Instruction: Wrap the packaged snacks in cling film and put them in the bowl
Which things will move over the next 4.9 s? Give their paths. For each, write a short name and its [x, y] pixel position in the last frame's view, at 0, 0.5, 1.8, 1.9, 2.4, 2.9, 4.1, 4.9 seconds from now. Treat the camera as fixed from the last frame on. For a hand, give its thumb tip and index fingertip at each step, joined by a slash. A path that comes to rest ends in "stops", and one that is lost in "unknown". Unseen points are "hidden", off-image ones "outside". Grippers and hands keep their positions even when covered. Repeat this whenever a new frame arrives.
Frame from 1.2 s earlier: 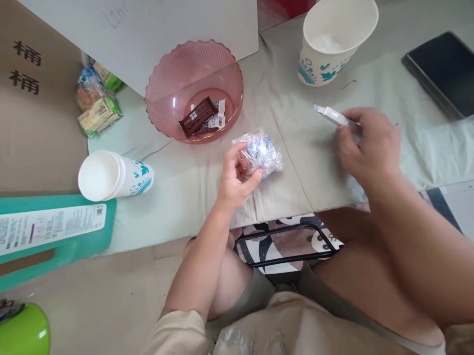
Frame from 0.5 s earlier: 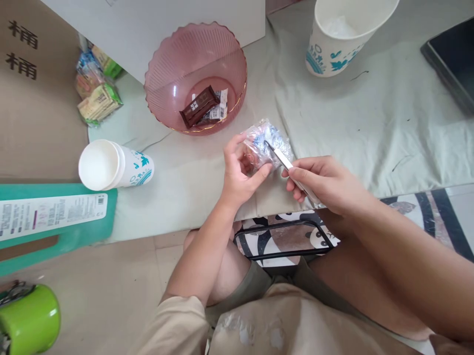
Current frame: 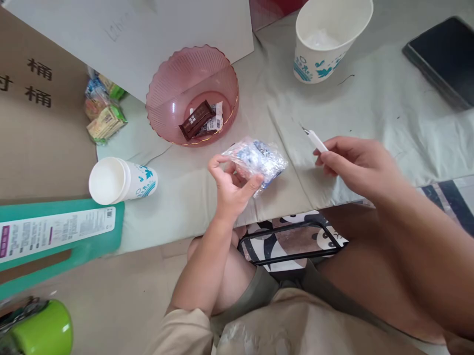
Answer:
white utility knife: [321, 147] [311, 122] [334, 128] stops
clear cling film sheet: [256, 163] [262, 176] [266, 175] [265, 175] [249, 165] [251, 170] [259, 182] [259, 181]
blue and orange snack packets: [259, 163] [262, 177] [266, 171] [266, 171] [266, 171] [266, 171] [264, 176] [196, 97]
left hand: [262, 176]/[231, 161] [269, 185]/[254, 163] [226, 177]/[225, 179] [221, 173]/[217, 179] [194, 164]/[182, 169] [227, 194]/[230, 200] [228, 163]/[243, 154] [233, 162]/[248, 157]
right hand: [316, 157]/[315, 166] [307, 146]/[299, 134] [306, 154]/[302, 157] [309, 144]/[307, 147] [311, 140]/[299, 138] [301, 169]/[296, 172] [262, 187]/[253, 164] [191, 117]/[188, 91]

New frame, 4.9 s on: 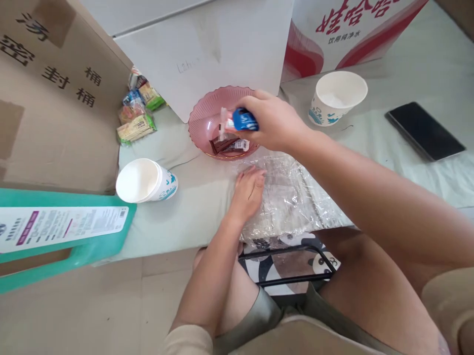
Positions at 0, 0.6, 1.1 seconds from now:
blue and orange snack packets: [240, 121] [234, 139] [234, 139]
left hand: [262, 175]/[270, 174] [264, 177]/[273, 179] [263, 197]/[260, 200]
right hand: [236, 136]/[237, 117] [296, 154]/[296, 139] [304, 170]/[295, 154]

